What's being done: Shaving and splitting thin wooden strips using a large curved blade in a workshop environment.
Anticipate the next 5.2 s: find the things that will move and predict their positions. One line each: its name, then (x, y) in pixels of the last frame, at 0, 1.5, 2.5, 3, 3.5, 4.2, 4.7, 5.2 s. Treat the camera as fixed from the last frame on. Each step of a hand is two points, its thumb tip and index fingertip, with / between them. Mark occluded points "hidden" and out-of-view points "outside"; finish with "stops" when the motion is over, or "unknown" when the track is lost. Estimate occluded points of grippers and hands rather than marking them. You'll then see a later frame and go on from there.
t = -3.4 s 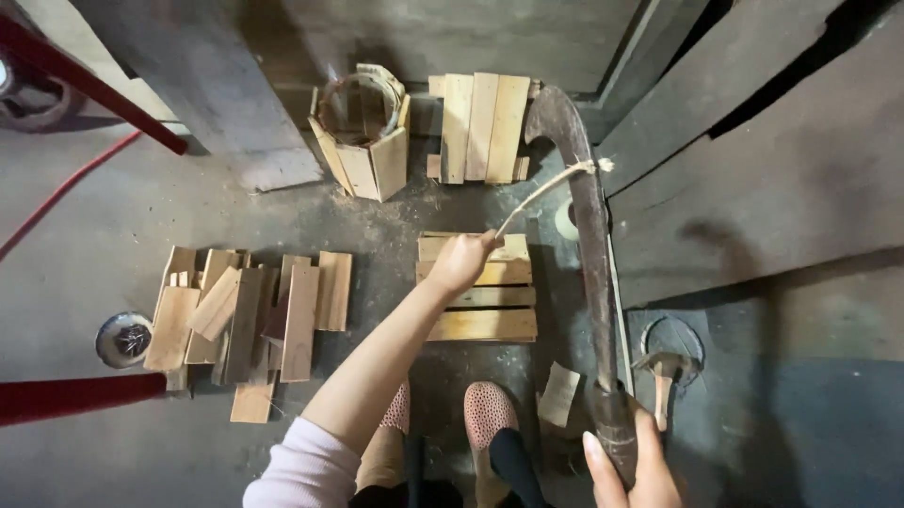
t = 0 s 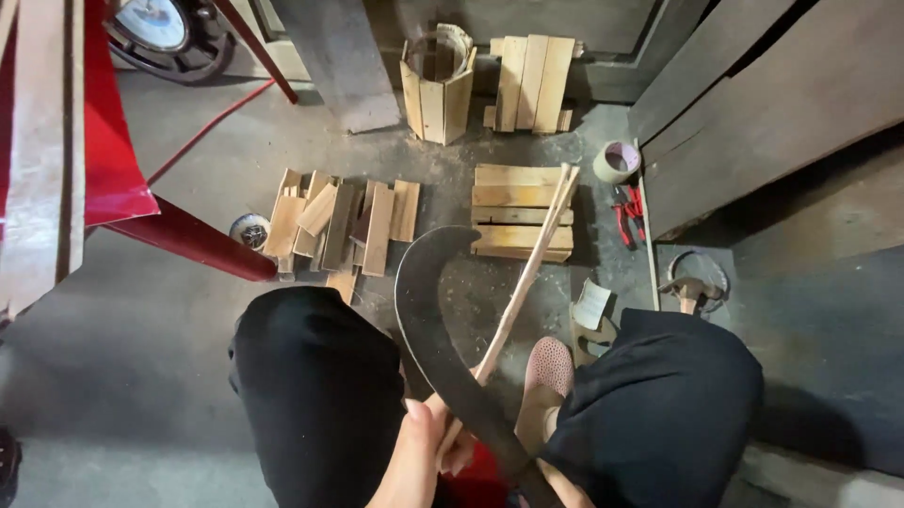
large curved billhook blade: (445, 370) (439, 387) (422, 405) (406, 417) (545, 318) (444, 388) (434, 390) (427, 396)
thin pale wooden strip: (501, 334) (482, 399) (453, 416) (446, 420) (417, 417) (441, 409) (456, 415) (457, 415)
left hand: (434, 384)/(494, 400) (457, 454)/(469, 395) (432, 464)/(444, 430) (424, 466)/(430, 439) (403, 442)/(412, 420) (434, 432)/(436, 420) (437, 447)/(448, 426) (437, 451)/(449, 431)
right hand: (524, 507)/(533, 468) (497, 452)/(486, 388) (467, 473)/(468, 410) (457, 481)/(465, 423) (559, 373)/(536, 359) (486, 469)/(479, 412) (475, 465)/(474, 417) (473, 467)/(479, 423)

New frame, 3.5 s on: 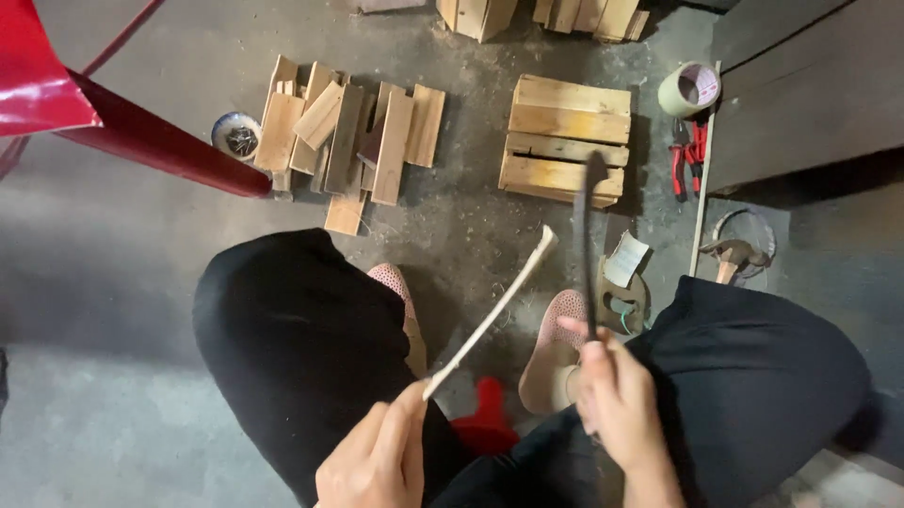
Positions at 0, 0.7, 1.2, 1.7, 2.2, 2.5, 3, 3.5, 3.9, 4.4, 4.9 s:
large curved billhook blade: (586, 282) (463, 354) (450, 353) (441, 357) (481, 336) (473, 337) (562, 308) (540, 310) (595, 296) (461, 359) (442, 356)
thin pale wooden strip: (431, 387) (459, 380) (474, 386) (474, 384) (473, 400) (467, 407) (459, 441) (446, 444) (425, 414) (464, 382) (488, 386)
left hand: (413, 412)/(425, 389) (449, 404)/(453, 393) (450, 418)/(465, 398) (449, 422)/(465, 402) (453, 422)/(467, 404) (450, 427)/(463, 405) (443, 447)/(459, 440) (429, 452)/(442, 446) (413, 437)/(424, 427) (445, 416)/(455, 400) (452, 431)/(469, 393)
right hand: (595, 349)/(568, 327) (505, 451)/(501, 384) (492, 443)/(492, 386) (487, 441)/(496, 392) (511, 420)/(531, 381) (511, 424)/(525, 384) (568, 392)/(574, 356) (554, 395)/(569, 348) (597, 382)/(574, 365) (511, 459)/(509, 407) (494, 450)/(504, 402)

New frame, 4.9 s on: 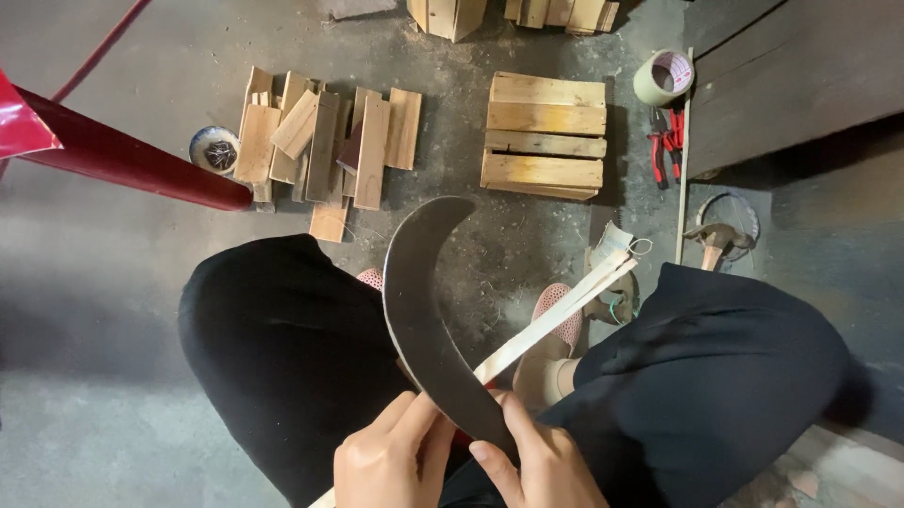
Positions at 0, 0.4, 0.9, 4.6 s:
large curved billhook blade: (428, 353) (417, 358) (397, 375) (535, 322)
thin pale wooden strip: (473, 380) (464, 382) (449, 395) hidden
left hand: (439, 426)/(454, 387) (429, 429)/(440, 393) (414, 439)/(425, 413) unknown
right hand: (482, 443)/(491, 395) (473, 440)/(487, 402) (464, 455)/(485, 405) (574, 352)/(502, 319)

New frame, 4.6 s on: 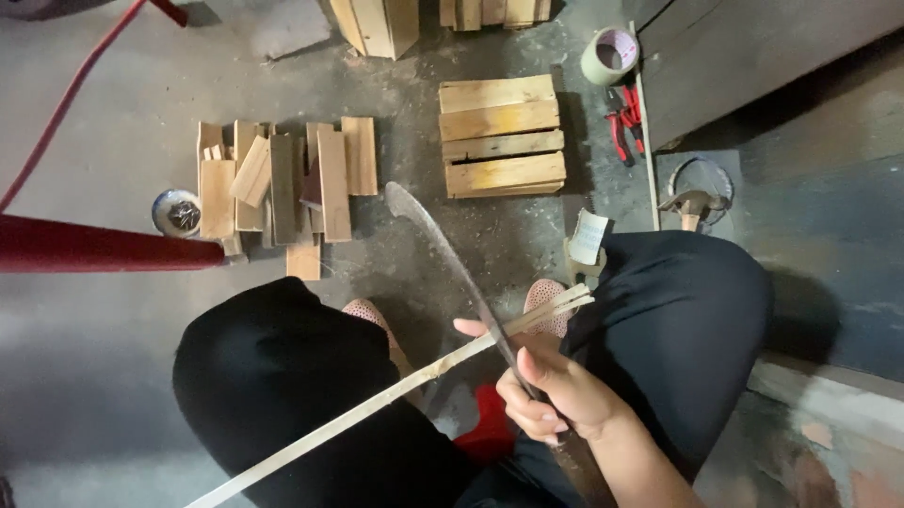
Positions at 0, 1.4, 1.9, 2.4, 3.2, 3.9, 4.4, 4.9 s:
large curved billhook blade: (492, 325) (396, 363) (385, 363) (373, 374) (503, 280) (502, 286) (533, 280) (443, 346)
thin pale wooden strip: hidden (426, 384) (412, 389) (403, 395) (373, 394) (362, 388) (331, 385) (401, 390)
right hand: (530, 349)/(462, 326) (457, 437)/(459, 361) (445, 429)/(436, 372) (440, 440)/(432, 385) (525, 346)/(509, 311) (528, 359)/(500, 316) (554, 357)/(521, 313) (497, 432)/(468, 369)

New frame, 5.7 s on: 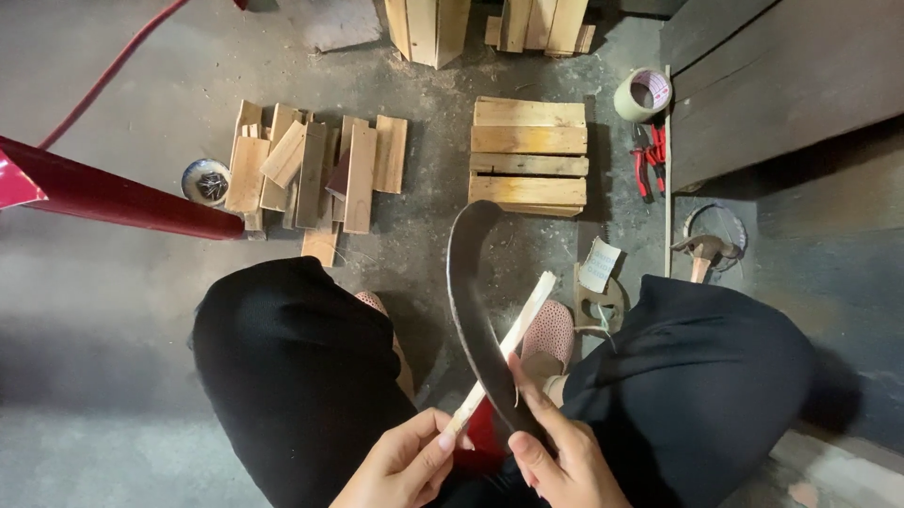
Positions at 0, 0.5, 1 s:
large curved billhook blade: (482, 347) (867, 437) (757, 363)
right hand: (510, 436)/(513, 362) (898, 430)/(802, 465) (757, 493)/(624, 371)

